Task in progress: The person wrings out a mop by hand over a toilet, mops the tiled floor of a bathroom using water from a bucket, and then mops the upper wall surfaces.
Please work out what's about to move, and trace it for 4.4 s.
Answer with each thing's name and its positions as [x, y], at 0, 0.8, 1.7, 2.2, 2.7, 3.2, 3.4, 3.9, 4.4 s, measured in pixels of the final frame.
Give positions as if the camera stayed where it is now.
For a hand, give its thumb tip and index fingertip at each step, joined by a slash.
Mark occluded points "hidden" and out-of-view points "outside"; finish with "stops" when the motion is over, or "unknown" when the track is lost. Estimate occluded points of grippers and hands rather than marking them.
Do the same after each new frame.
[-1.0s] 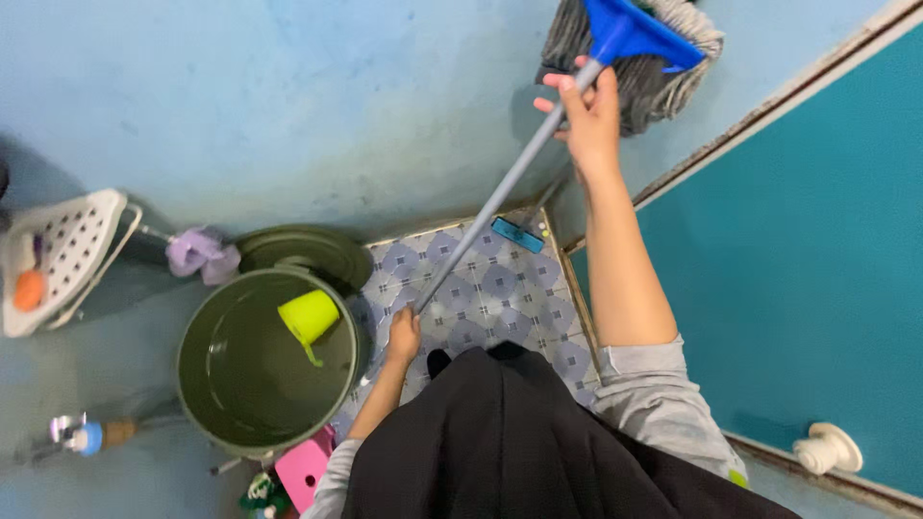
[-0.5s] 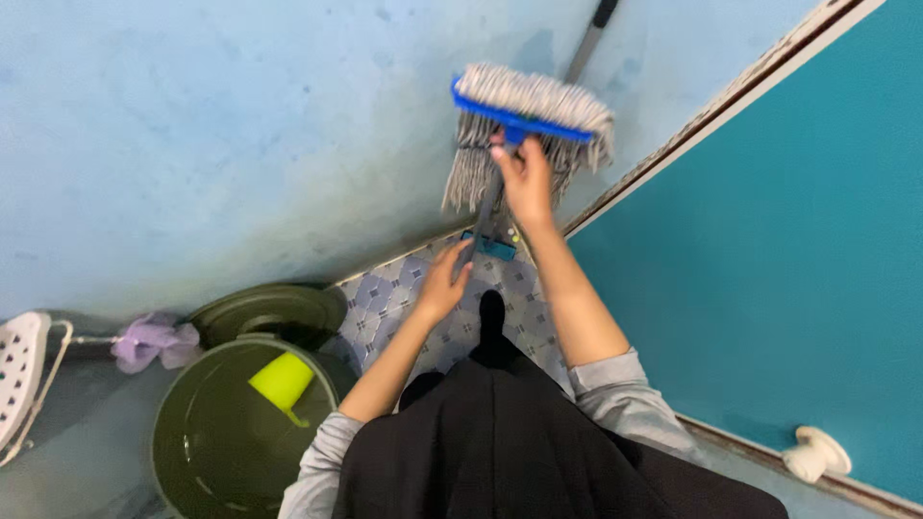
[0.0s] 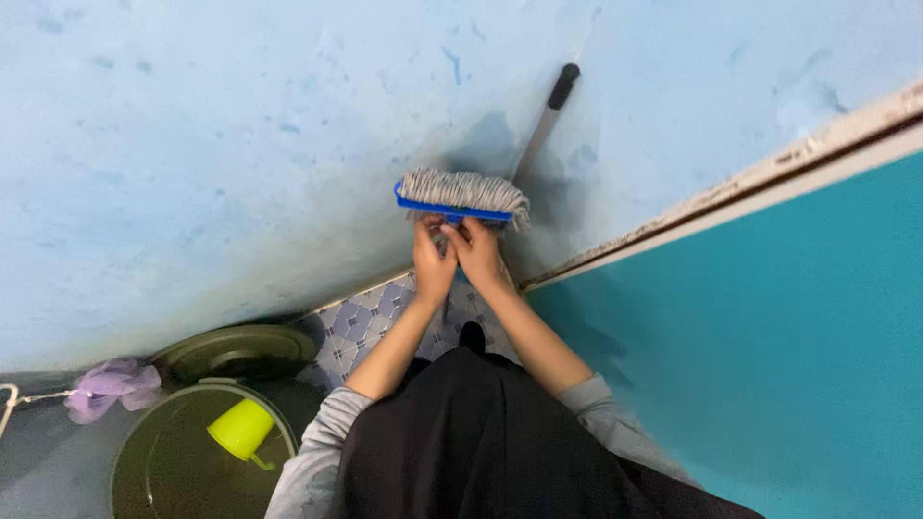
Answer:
string mop with blue head and grey handle: [456, 216] [447, 225] [463, 213] [508, 189] [514, 182] [510, 183] [513, 180] [519, 175] [519, 175]
long-handled teal floor brush: [528, 159] [528, 159] [542, 260] [520, 260] [515, 219] [515, 213] [519, 213] [528, 220] [528, 220]
left hand: [452, 234]/[437, 221] [447, 231]/[438, 223] [473, 213]/[470, 204] [522, 187]/[517, 182] [520, 179]/[523, 171] [513, 185]/[512, 164] [510, 187]/[513, 160] [505, 214]/[504, 179] [445, 247]/[438, 213]
right hand: [447, 228]/[453, 225] [541, 174]/[538, 189] [554, 254]/[569, 247] [522, 246]/[536, 243] [516, 204]/[535, 201] [510, 195]/[523, 209] [515, 194]/[527, 197] [527, 218]/[559, 202] [491, 269]/[501, 268]

